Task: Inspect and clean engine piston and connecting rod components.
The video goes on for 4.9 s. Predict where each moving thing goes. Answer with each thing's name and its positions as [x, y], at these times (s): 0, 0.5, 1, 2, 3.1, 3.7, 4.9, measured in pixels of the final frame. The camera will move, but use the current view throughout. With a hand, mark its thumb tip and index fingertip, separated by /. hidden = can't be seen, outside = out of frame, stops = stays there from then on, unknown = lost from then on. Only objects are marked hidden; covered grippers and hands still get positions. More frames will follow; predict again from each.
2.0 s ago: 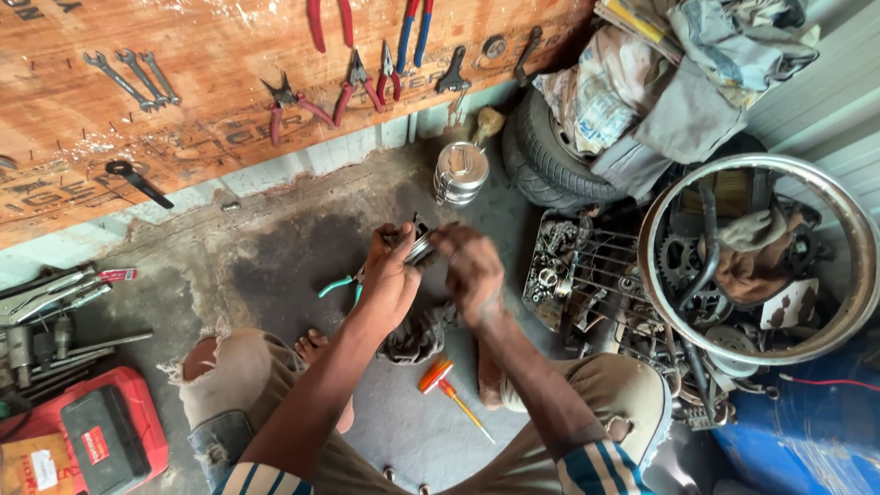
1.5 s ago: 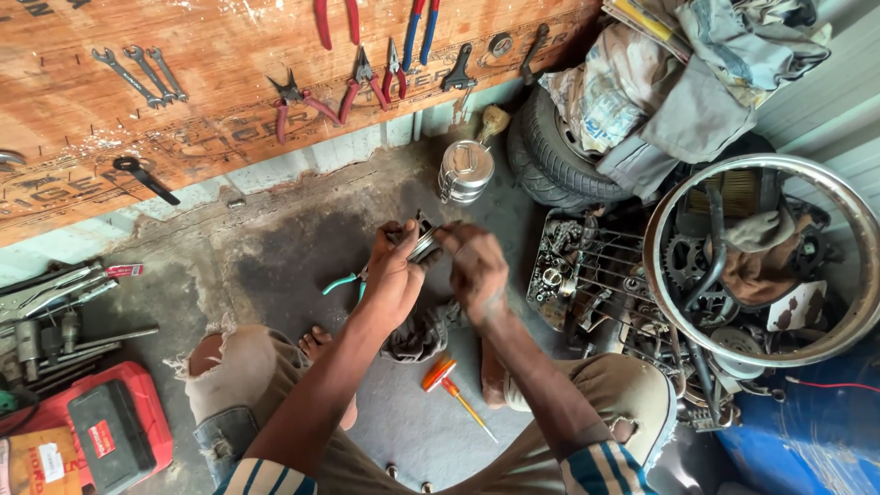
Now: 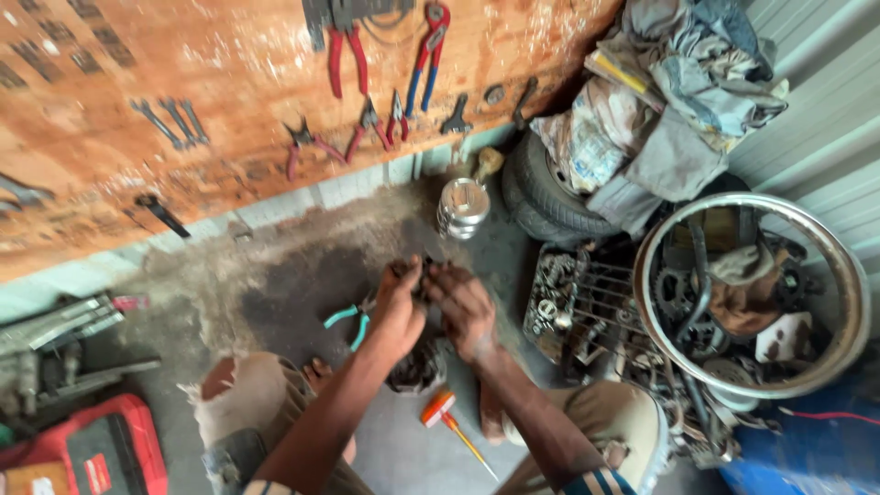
dark sandpaper strip: [434, 279] [435, 279] [436, 278] [485, 258] [440, 273] [438, 275] [447, 261]
right hand: [453, 309]/[437, 280] [446, 308]/[425, 282] [455, 299]/[427, 278] [491, 255]/[489, 246] [463, 291]/[444, 265] [452, 301]/[433, 275] [461, 298]/[443, 266]

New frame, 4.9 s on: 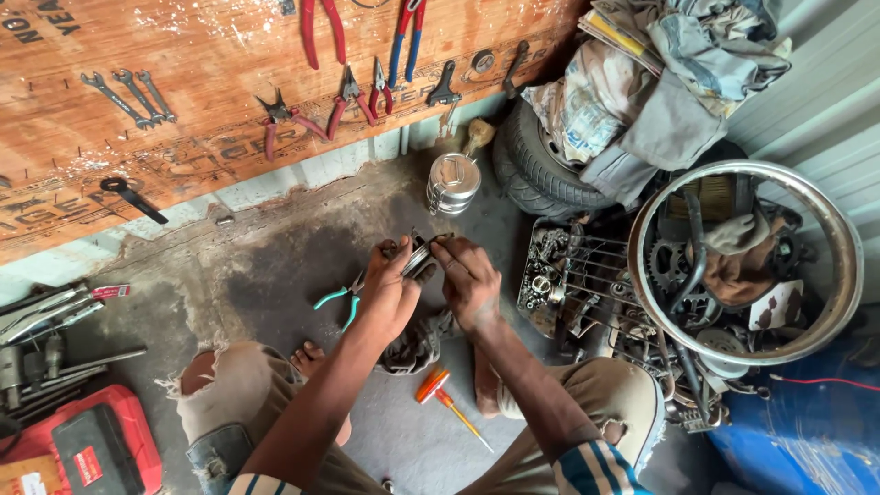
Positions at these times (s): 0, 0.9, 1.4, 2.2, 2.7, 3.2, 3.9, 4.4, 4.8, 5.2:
dark sandpaper strip: [437, 243] [464, 237] [454, 235] [464, 233] [440, 242] [432, 245] [426, 250] [434, 243] [429, 248] [427, 255]
left hand: [403, 244]/[400, 247] [399, 240]/[396, 240] [417, 252]/[393, 234] [462, 287]/[421, 236] [447, 279]/[425, 239] [439, 278]/[418, 243] [441, 275]/[419, 241] [442, 285]/[425, 257] stops
right hand: [453, 281]/[433, 249] [466, 244]/[462, 234] [461, 244]/[459, 231] [466, 243]/[463, 240] [444, 256]/[441, 248] [435, 257]/[432, 259] [435, 256]/[432, 265] [435, 253]/[433, 265] [435, 258]/[432, 268] [430, 263]/[432, 271]

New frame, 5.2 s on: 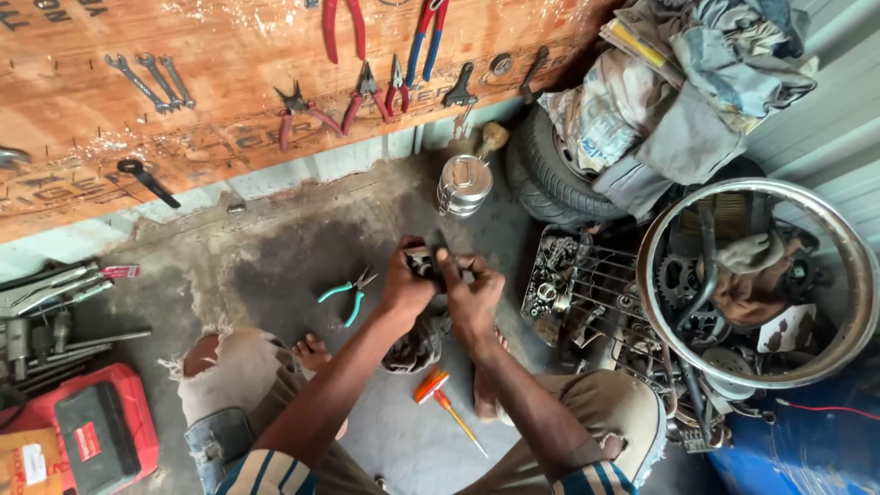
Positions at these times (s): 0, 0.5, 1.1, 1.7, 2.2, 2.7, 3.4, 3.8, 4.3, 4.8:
metal engine piston: [422, 263] [427, 262] [443, 268] [439, 267] [425, 264] [318, 302] [344, 259] [292, 279] [299, 268] [317, 234]
dark sandpaper strip: [439, 245] [445, 241] [461, 232] [481, 220] [463, 221] [364, 223] [390, 251] [331, 273] hidden hidden
steel tiffin container: [463, 184] [463, 184] [463, 184] [463, 184] [463, 184] [463, 184] [463, 184] [463, 184] [447, 132] [447, 179]
left hand: [451, 279]/[433, 251] [452, 278]/[434, 244] [464, 296]/[453, 253] [471, 300]/[460, 246] [458, 291]/[438, 241] [358, 321]/[326, 278] [370, 269]/[354, 248] [319, 281]/[303, 259] [335, 270]/[310, 250] [339, 232]/[323, 221]
right hand: [441, 254]/[443, 261] [448, 249]/[452, 263] [460, 238]/[459, 250] [483, 228]/[478, 238] [469, 232]/[466, 242] [372, 228]/[374, 236] [389, 255]/[392, 253] [339, 283]/[337, 271] [371, 172]/[368, 173] [314, 202]/[316, 201]

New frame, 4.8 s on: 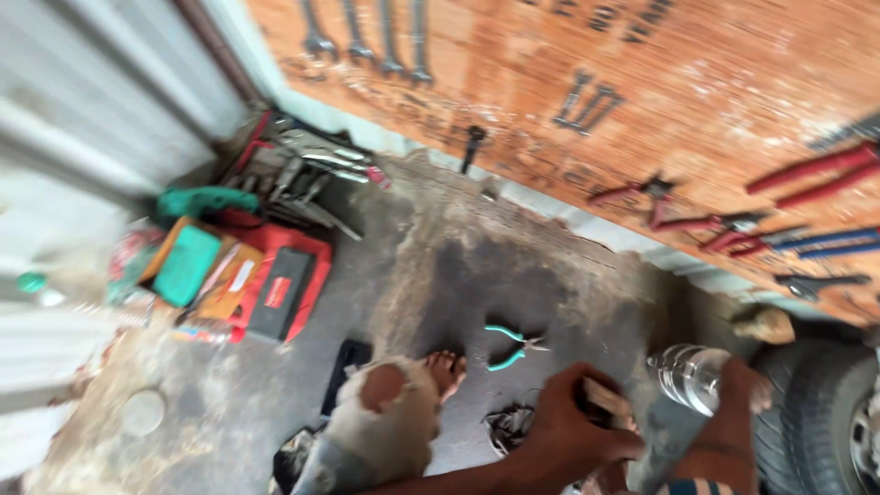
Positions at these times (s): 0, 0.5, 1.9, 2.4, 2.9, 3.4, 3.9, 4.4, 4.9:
metal engine piston: [605, 406] [579, 360] outside outside outside outside outside outside outside
steel tiffin container: [694, 378] [457, 258] [524, 345] stops
left hand: [639, 440]/[616, 393] [628, 395]/[597, 355] outside outside outside outside outside outside outside
right hand: [542, 270]/[543, 269] [519, 263]/[522, 262] outside outside outside outside outside outside outside

